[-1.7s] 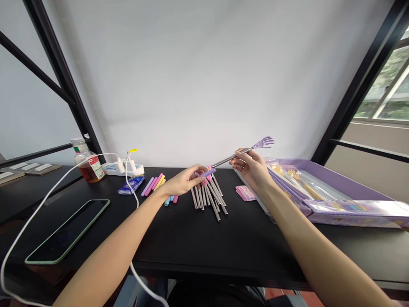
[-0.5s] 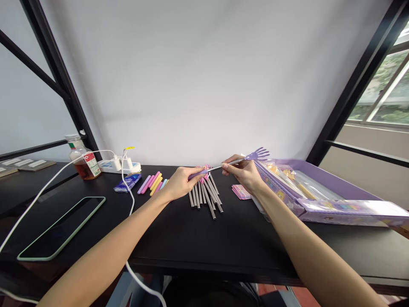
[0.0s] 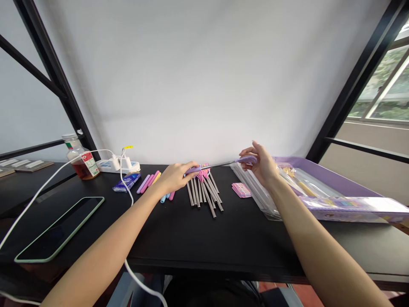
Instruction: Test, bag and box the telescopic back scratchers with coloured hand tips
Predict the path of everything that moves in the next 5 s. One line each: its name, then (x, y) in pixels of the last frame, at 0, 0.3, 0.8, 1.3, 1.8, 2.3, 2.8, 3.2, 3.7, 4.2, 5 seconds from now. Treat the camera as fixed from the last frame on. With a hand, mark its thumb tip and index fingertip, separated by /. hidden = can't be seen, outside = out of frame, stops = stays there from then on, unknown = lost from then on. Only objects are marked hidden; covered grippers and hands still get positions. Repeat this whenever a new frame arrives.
purple telescopic back scratcher: (221, 165) (220, 172) (220, 175) (216, 176) (213, 177) (210, 178) (205, 182) (204, 183) (201, 184) (200, 185) (200, 188)
left hand: (199, 172)/(199, 170) (199, 176)/(200, 175) (199, 177)/(198, 176) (202, 179)/(199, 181) (203, 180)/(199, 181) (203, 176)/(202, 174) (176, 146)/(199, 159) (169, 146)/(189, 160) (171, 147)/(190, 166) (176, 149)/(192, 170) (181, 152)/(192, 173)
right hand: (252, 140)/(243, 155) (243, 147)/(241, 169) (234, 155)/(238, 173) (228, 158)/(235, 174) (223, 159)/(231, 175) (219, 182)/(219, 184) (216, 182)/(220, 190) (213, 183)/(224, 190) (210, 184)/(223, 189) (208, 186)/(220, 191) (206, 189)/(218, 193)

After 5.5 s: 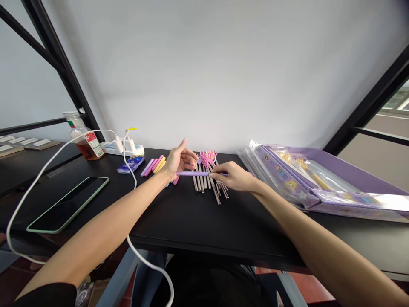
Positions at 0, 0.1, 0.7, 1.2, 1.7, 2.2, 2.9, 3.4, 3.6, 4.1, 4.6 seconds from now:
purple telescopic back scratcher: (206, 174) (206, 173) (209, 170) (215, 163) (234, 141) (226, 147) (223, 145) (237, 147) (213, 146) (211, 153) (235, 147)
left hand: (187, 135)/(198, 158) (187, 135)/(198, 158) (202, 145)/(210, 161) (211, 168)/(210, 164) (194, 154)/(192, 156) (203, 157)/(199, 162) (196, 157)/(190, 164) (172, 152)/(169, 157) (195, 148)/(194, 153) (213, 154)/(206, 160) (175, 148)/(174, 148)
right hand: (209, 175)/(221, 181) (208, 175)/(222, 181) (215, 173)/(222, 178) (225, 163)/(223, 165) (273, 126)/(281, 134) (254, 132)/(258, 142) (260, 128)/(268, 138) (321, 138)/(315, 146) (251, 132)/(252, 145) (220, 146)/(223, 155) unknown

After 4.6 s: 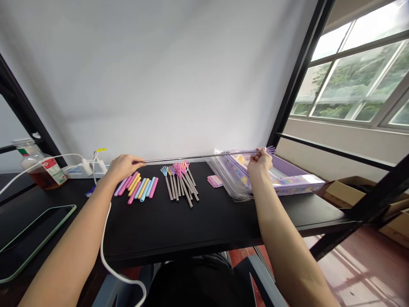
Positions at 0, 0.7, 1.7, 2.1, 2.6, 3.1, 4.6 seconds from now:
purple telescopic back scratcher: (201, 156) (188, 157) (182, 168) (180, 169) (173, 172) (173, 160) (200, 167)
clear plastic sleeve bag: hidden hidden (229, 178) (228, 175) (173, 170) (179, 163) (164, 166)
left hand: (148, 164)/(147, 163) (174, 163)/(174, 164) (186, 171)/(183, 179) (188, 169)/(186, 179) (176, 157)/(188, 161) (171, 155)/(181, 156) (175, 163)/(169, 163)

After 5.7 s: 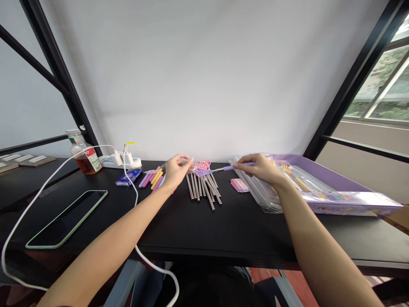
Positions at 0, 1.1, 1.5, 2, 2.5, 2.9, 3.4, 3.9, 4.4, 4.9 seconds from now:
purple telescopic back scratcher: (224, 169) (202, 160) (197, 163) (193, 160) (196, 162) (198, 162) (206, 166) (213, 176) (231, 192) (229, 207)
clear plastic sleeve bag: (185, 162) (178, 156) (189, 158) (194, 160) (196, 162) (197, 160) (206, 166) (213, 174) (232, 199) (232, 212)
left hand: (196, 158)/(191, 160) (193, 153)/(202, 156) (194, 154)/(206, 162) (198, 154)/(206, 165) (203, 161)/(211, 171) (215, 177)/(217, 177) (211, 185)/(212, 174) (208, 194)/(211, 196) (210, 167)/(210, 170) (206, 174)/(207, 171)
right hand: (232, 164)/(237, 171) (229, 168)/(225, 165) (223, 173)/(231, 165) (221, 169)/(222, 165) (217, 177)/(221, 177) (211, 179)/(224, 172) (213, 173)/(219, 178) (213, 162)/(215, 171) (215, 170)/(220, 174) (212, 189)/(224, 190)

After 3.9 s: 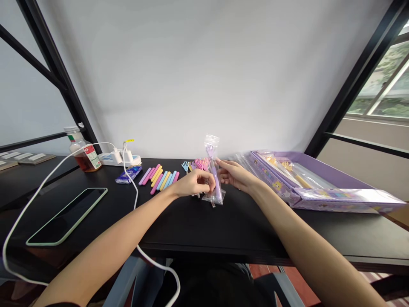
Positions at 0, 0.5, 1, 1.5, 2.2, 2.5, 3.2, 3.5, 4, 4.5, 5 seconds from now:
purple telescopic back scratcher: (214, 173) (231, 189) (230, 205) (228, 203) (230, 204) (231, 204) (231, 205) (231, 205) stops
clear plastic sleeve bag: (214, 171) (233, 196) (233, 210) (233, 209) (235, 211) stops
pink label card: hidden hidden hidden (240, 181) (239, 179) (225, 168) (206, 166) (204, 166) (204, 163) (204, 165) (204, 166)
left hand: (209, 191)/(211, 193) (211, 165)/(211, 167) (206, 171)/(207, 168) (201, 169)/(202, 164) (200, 163)/(198, 167) (197, 166)/(203, 168) (206, 169)/(205, 155) (208, 171)/(208, 155) (210, 170)/(208, 156) (208, 167)/(207, 156) (206, 164)/(205, 156)
right hand: (214, 160)/(216, 168) (215, 167)/(220, 171) (213, 187)/(224, 188) (238, 180)/(241, 174) (235, 179)/(238, 172) (224, 168)/(224, 169) (220, 167)/(212, 168) (221, 163)/(213, 163) (219, 165)/(212, 164) (214, 168)/(208, 167) (214, 170)/(206, 168)

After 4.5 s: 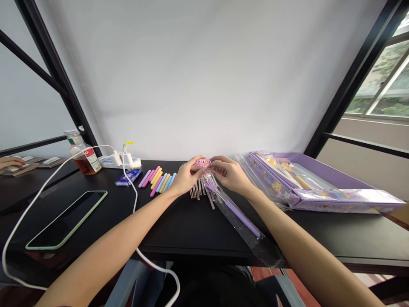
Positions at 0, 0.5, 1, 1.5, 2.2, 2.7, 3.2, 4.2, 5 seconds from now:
purple telescopic back scratcher: (233, 207) (232, 209) (233, 210) (232, 209) (225, 203) (223, 194) (207, 181) (296, 174) hidden
clear plastic sleeve bag: (237, 214) (236, 215) (237, 216) (236, 215) (228, 207) (225, 197) (210, 185) (297, 175) hidden
pink label card: (203, 166) (203, 168) (203, 169) (201, 167) (196, 160) (193, 157) (180, 150) hidden hidden
left hand: (207, 168)/(206, 158) (205, 166)/(204, 158) (204, 165)/(204, 157) (205, 172)/(204, 163) (206, 165)/(202, 156) (207, 166)/(204, 164) (194, 156)/(188, 156) (286, 179)/(285, 172) (220, 166)/(220, 168)
right hand: (213, 170)/(207, 168) (213, 172)/(205, 169) (213, 173)/(206, 171) (212, 182)/(221, 181) (210, 189)/(224, 189) (207, 180)/(219, 184) (209, 186)/(213, 187) (296, 172)/(295, 162) (248, 159)/(245, 161)

